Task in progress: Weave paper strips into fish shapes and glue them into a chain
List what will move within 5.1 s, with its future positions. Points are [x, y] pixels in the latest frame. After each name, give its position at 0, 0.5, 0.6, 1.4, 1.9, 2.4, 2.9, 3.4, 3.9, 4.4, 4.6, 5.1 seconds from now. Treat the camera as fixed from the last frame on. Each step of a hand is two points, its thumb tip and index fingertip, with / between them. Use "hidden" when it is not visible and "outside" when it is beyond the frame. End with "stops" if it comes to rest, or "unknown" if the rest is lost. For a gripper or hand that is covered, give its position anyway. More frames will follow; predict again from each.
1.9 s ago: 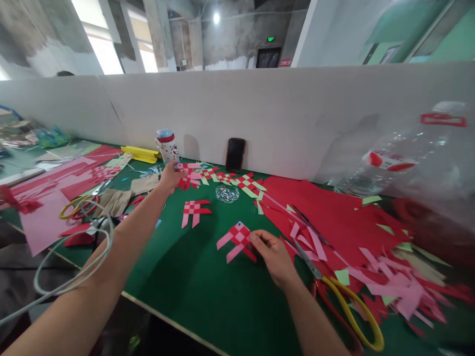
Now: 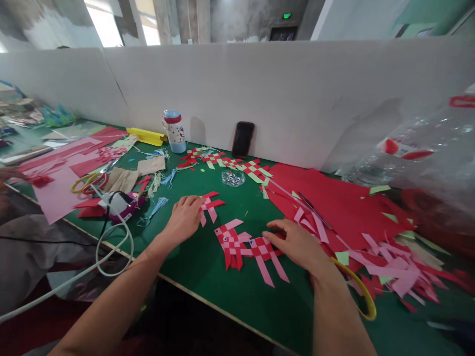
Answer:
pink and red woven paper fish: [206, 204] [204, 208] [203, 213] [190, 220] [196, 220] [197, 224] [198, 223] [198, 224] [198, 224] [198, 226] [200, 222] [206, 224]
pink and red woven paper fish: [233, 246] [227, 247] [226, 247] [216, 248] [228, 237] [208, 240] [203, 239] [205, 238] [220, 249] [222, 263] [221, 271] [221, 286]
pink and red woven paper fish: [227, 235] [223, 237] [223, 238] [210, 237] [226, 222] [224, 219] [224, 219] [233, 223] [238, 225] stops
left hand: [198, 212]/[207, 201] [198, 213]/[201, 196] [195, 214]/[200, 197] [185, 244]/[188, 230] [190, 249]/[193, 232] [188, 250]/[196, 238] [189, 249]/[196, 239] [190, 252]/[199, 240] [189, 251]/[198, 238] [193, 258]/[201, 246] [192, 257]/[198, 246] [191, 250]/[196, 240]
right hand: [266, 231]/[267, 229] [239, 247]/[231, 231] [237, 247]/[228, 233] [227, 239]/[221, 241] [235, 228]/[230, 230] [214, 229]/[209, 233] [207, 230]/[206, 235] [229, 224]/[225, 220] [213, 278]/[212, 254] [217, 289]/[214, 269] [213, 308]/[215, 280] [233, 300]/[219, 292]

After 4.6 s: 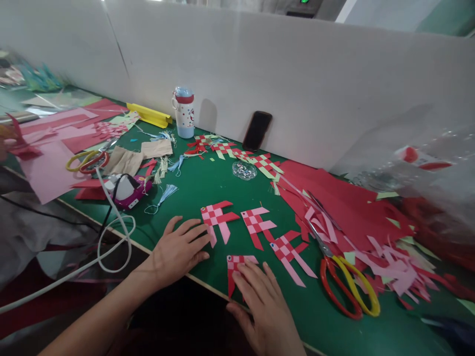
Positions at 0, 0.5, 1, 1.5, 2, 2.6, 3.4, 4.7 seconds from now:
pink and red woven paper fish: [237, 266] [241, 283] [232, 243] stops
left hand: [207, 251]/[212, 240] [206, 243]/[210, 233] [216, 263]/[222, 243] [218, 259]/[222, 240] [221, 248]/[226, 237] [221, 248]/[225, 238] [223, 248]/[225, 238] [218, 240]/[223, 232]
right hand: [230, 302]/[232, 276] [254, 297]/[240, 289] [233, 251]/[227, 241] [230, 247]/[225, 238] [228, 254]/[226, 242] [289, 265]/[285, 252] [236, 225]/[237, 224] [282, 249]/[279, 243]

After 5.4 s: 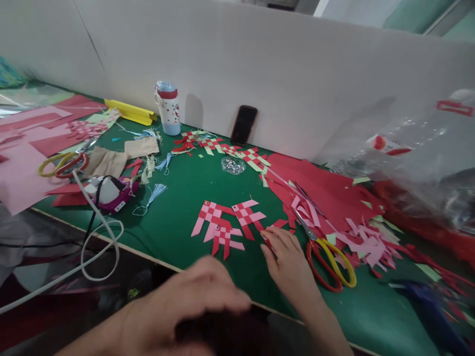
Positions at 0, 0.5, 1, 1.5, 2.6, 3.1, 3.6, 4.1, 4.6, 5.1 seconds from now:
pink and red woven paper fish: [243, 214] [243, 214] [243, 214] [250, 205] stops
blue hot glue gun: [427, 305] [427, 305] [427, 305] [427, 305] [450, 313] outside [290, 270] [287, 258] stops
right hand: [265, 243]/[262, 232] [276, 257]/[273, 243] [268, 242]/[266, 229] [256, 219]/[256, 209] [447, 319]/[453, 310] [444, 347]/[430, 344] [275, 280]/[265, 274] [275, 265]/[267, 260] stops

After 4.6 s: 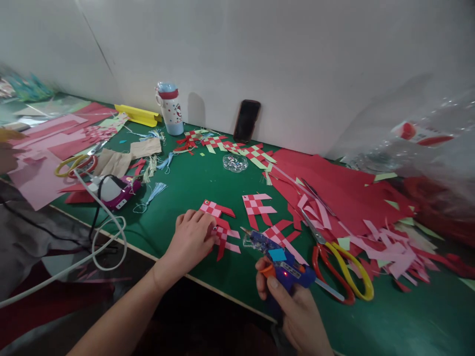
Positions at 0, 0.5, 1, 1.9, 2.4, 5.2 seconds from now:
pink and red woven paper fish: [220, 234] [221, 235] [219, 238] [199, 244] [194, 251] [199, 258]
blue hot glue gun: [284, 264] [281, 262] [281, 261] [280, 261] [257, 252] hidden
left hand: [210, 233]/[212, 229] [212, 231]/[211, 228] [210, 230]/[210, 232] [191, 236]/[202, 232] [187, 243]/[197, 232] [195, 243]/[193, 234]
right hand: [268, 271]/[261, 267] [267, 269]/[261, 265] [267, 272]/[261, 265] [266, 269]/[260, 264] [250, 263]/[244, 271] unknown

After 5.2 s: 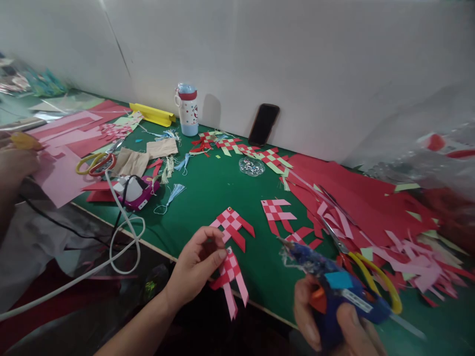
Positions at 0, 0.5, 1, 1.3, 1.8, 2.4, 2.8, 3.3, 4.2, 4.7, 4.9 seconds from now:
pink and red woven paper fish: [229, 266] [227, 259] [245, 265] [240, 265] [242, 252] [236, 249] [239, 248] [238, 248] [235, 249] [235, 249] [238, 251]
blue hot glue gun: hidden outside [457, 330] stops
left hand: [228, 251]/[224, 242] [229, 247]/[224, 238] [239, 252]/[239, 250] [231, 250]/[234, 252] [214, 243]/[223, 240] [222, 249]/[224, 242] [230, 255]/[229, 239] [230, 256]/[229, 240] [210, 235]/[219, 229] [214, 260]/[220, 245] [217, 265]/[222, 248]

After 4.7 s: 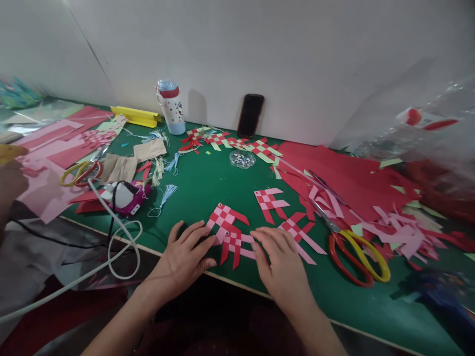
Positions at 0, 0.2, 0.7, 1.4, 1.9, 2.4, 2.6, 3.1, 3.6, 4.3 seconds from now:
left hand: [211, 254]/[217, 239] [215, 259]/[218, 242] [216, 261]/[218, 242] [215, 258]/[218, 243] [218, 248]/[224, 240] [218, 248]/[222, 241] [217, 248]/[221, 241] [217, 248]/[221, 241] [217, 248]/[221, 239] [216, 213]/[218, 209]
right hand: [254, 244]/[249, 233] [236, 247]/[231, 235] [231, 243]/[227, 234] [245, 237]/[237, 228] [234, 240]/[231, 233] [228, 231]/[228, 234] [229, 230]/[229, 233] [228, 232]/[229, 234] [236, 229]/[233, 225] [277, 255]/[272, 245]

